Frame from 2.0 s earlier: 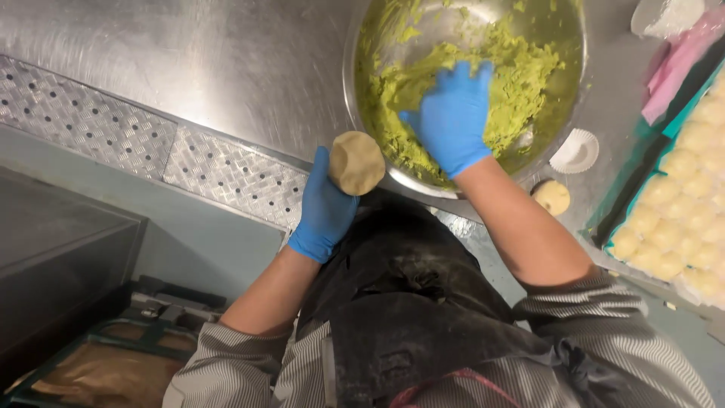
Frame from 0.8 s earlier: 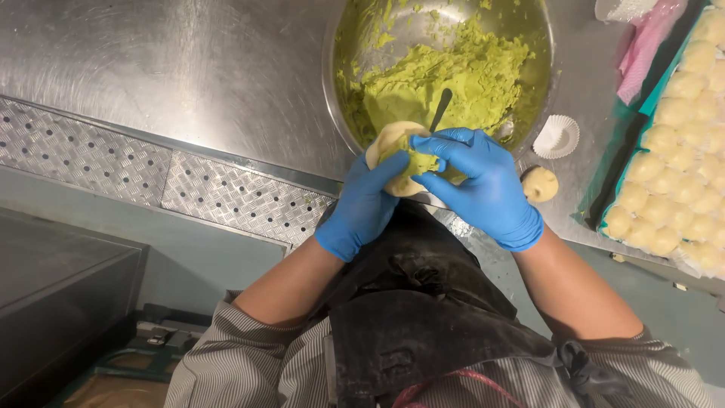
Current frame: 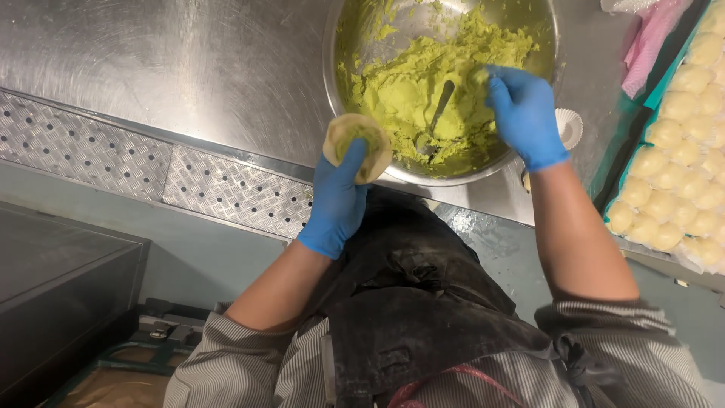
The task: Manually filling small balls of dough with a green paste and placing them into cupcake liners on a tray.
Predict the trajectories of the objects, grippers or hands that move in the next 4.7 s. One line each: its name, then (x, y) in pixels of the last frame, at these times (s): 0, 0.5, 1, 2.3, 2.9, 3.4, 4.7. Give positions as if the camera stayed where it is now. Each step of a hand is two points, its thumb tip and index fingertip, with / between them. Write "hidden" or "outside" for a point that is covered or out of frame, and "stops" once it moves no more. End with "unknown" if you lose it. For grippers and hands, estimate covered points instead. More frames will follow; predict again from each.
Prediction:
pale dough piece: (357, 147) (400, 172) (441, 194) (459, 191) (464, 204) (476, 211) (480, 184)
left hand: (362, 146)/(358, 120) (392, 173)/(406, 146) (444, 195)/(459, 165) (433, 174)/(451, 164) (459, 183)/(469, 148) (477, 212)/(496, 176) (481, 188)/(494, 154)
right hand: (495, 83)/(490, 71) (471, 162)/(467, 149) (481, 191)/(491, 178) (500, 185)/(508, 180) (495, 207)/(511, 198) (479, 222)/(507, 205) (509, 186)/(516, 177)

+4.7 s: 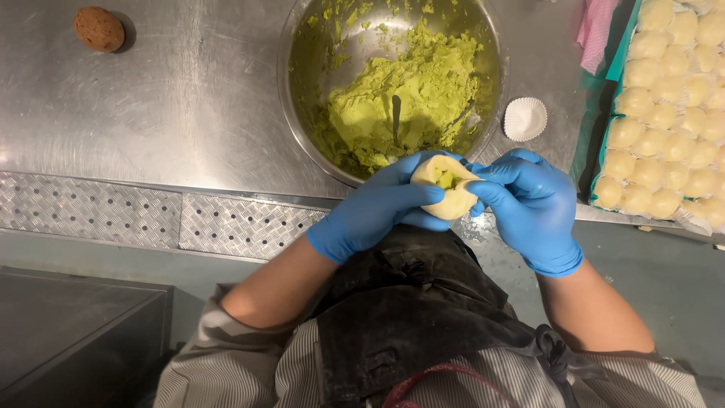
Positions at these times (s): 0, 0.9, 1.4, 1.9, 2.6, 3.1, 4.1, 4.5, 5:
pale dough piece: (445, 187) (438, 214) (432, 231) (453, 226) (489, 210) (480, 221) (544, 198) (542, 201) (539, 195)
white paper cupcake liner stack: (524, 119) (524, 119) (524, 119) (524, 119) (524, 119) (524, 119) (375, 128) (347, 118) (344, 115)
left hand: (442, 192)/(456, 155) (441, 214)/(470, 185) (464, 205)/(492, 152) (440, 121)/(534, 176) (453, 146)/(527, 146) (432, 150)/(503, 153) (358, 128)/(354, 117) (359, 144)/(352, 112) (372, 133)/(360, 134)
right hand: (473, 185)/(479, 175) (446, 235)/(452, 220) (456, 237)/(450, 225) (460, 246)/(467, 230) (506, 185)/(507, 201) (496, 201)/(496, 213) (586, 171)/(545, 172) (580, 173)/(543, 172) (549, 193)/(534, 165)

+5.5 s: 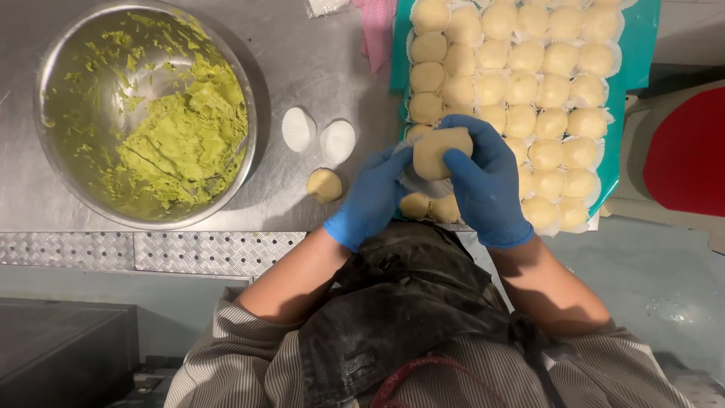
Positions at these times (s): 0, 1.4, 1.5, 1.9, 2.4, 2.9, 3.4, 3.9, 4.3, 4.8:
pale dough piece: (441, 153) outside outside outside outside stops
pale dough piece: (324, 185) (324, 185) (324, 185) (326, 181) (329, 177) (327, 173) (338, 178) (335, 177) (343, 151) (365, 158)
white paper cupcake liner: (417, 178) outside outside outside outside stops
white paper cupcake liner: (338, 141) (338, 141) (338, 141) (335, 133) (332, 123) (352, 111) (433, 112) stops
left hand: (411, 148)/(419, 145) (479, 23)/(477, 16) (475, 28)/(481, 18) (381, 87)/(380, 78) (322, 165)/(306, 155) (309, 166)/(296, 153) (335, 187)/(322, 166) (316, 186)/(282, 154) (298, 164)/(291, 144) (311, 172)/(310, 154)
right hand: (449, 151)/(453, 120) outside outside outside (325, 129)/(327, 99) (366, 97)/(355, 77) (348, 147)/(345, 137) (329, 184)/(332, 169) (327, 163)/(318, 92) (347, 172)/(344, 126)

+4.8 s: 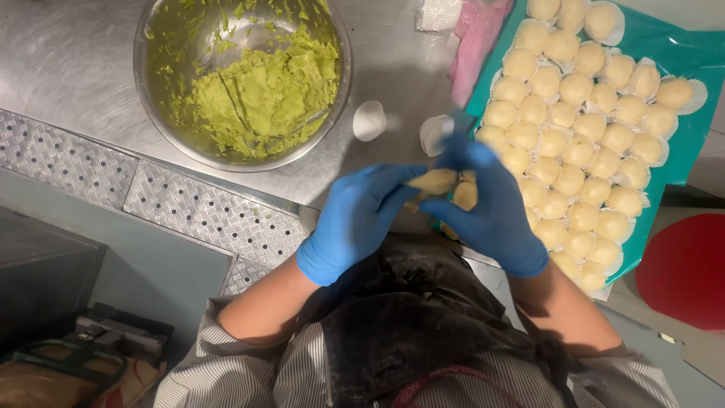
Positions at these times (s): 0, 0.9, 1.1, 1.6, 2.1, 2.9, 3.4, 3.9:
pale dough piece: (432, 184) (326, 213) (303, 217) (277, 220) (239, 240) (200, 191) (206, 193) (203, 199)
metal spoon: (236, 109) (236, 109) (236, 109) (236, 109) (236, 109) (360, 130) (335, 118) (358, 135)
left hand: (419, 188)/(424, 171) (344, 200)/(344, 183) (310, 213)/(311, 194) (297, 216)/(299, 205) (257, 259)/(256, 203) (194, 171)/(225, 166) (199, 176)/(229, 170) (194, 178)/(229, 175)
right hand: (433, 195)/(446, 153) (361, 236)/(383, 166) (334, 248)/(364, 168) (321, 230)/(321, 181) (302, 231)/(310, 222) (345, 111)/(351, 127) (309, 118)/(328, 131) (368, 105)/(362, 125)

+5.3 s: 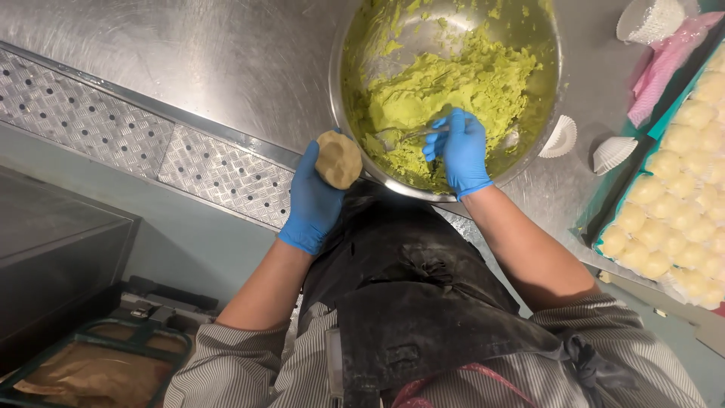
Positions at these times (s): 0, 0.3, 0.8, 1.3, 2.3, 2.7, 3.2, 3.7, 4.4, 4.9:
pale dough piece: (338, 160) (334, 154) (384, 143) (425, 145) (449, 174) (455, 185) (455, 185) (461, 205) (466, 191) (500, 205)
metal spoon: (410, 134) (416, 130) (451, 107) (466, 114) (507, 135) stops
left hand: (311, 141)/(331, 136) (305, 135)/(328, 131) (385, 130)/(388, 114) (416, 131)/(428, 107) (446, 164)/(460, 131) (454, 177)/(468, 149) (461, 183)/(471, 148) (464, 208)/(487, 179) (476, 190)/(490, 157) (519, 196)/(541, 174)
right hand: (459, 107)/(439, 123) (469, 113)/(449, 124) (534, 101)/(492, 107) (447, 163)/(467, 109) (474, 206)/(475, 187) (478, 208)/(484, 197) (479, 216)/(481, 194) (480, 222)/(491, 220) (483, 218)/(495, 215) (509, 222)/(527, 198)

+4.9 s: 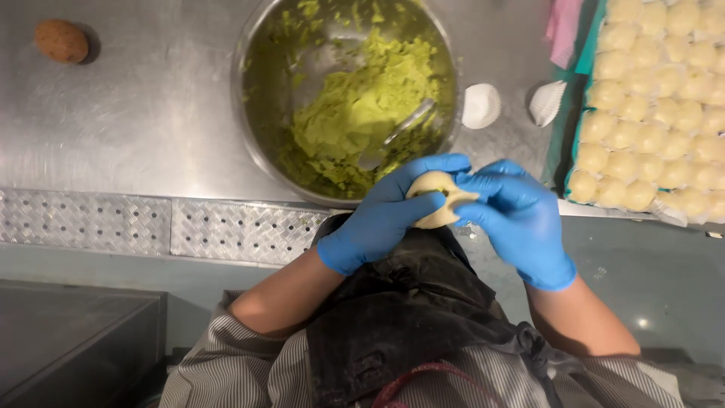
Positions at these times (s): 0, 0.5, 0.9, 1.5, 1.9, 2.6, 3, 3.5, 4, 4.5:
pale dough piece: (436, 199) (538, 213) (607, 243) (637, 294) (610, 210) (637, 229) (673, 213) (664, 180) (690, 179) outside
left hand: (440, 189)/(458, 160) (533, 208)/(556, 186) (613, 234)/(625, 192) (685, 261)/(689, 267) (588, 140)/(678, 145) (655, 154)/outside (670, 151)/outside (630, 151)/(671, 155) (655, 125)/(702, 121) (467, 191)/(478, 177)
right hand: (455, 211)/(462, 184) (568, 220)/(573, 212) (624, 239)/(636, 228) (634, 296)/(662, 283) (623, 215)/(638, 206) (611, 251)/(643, 240) (652, 220)/(679, 195) (658, 184)/(679, 206) (625, 250)/(664, 176) outside

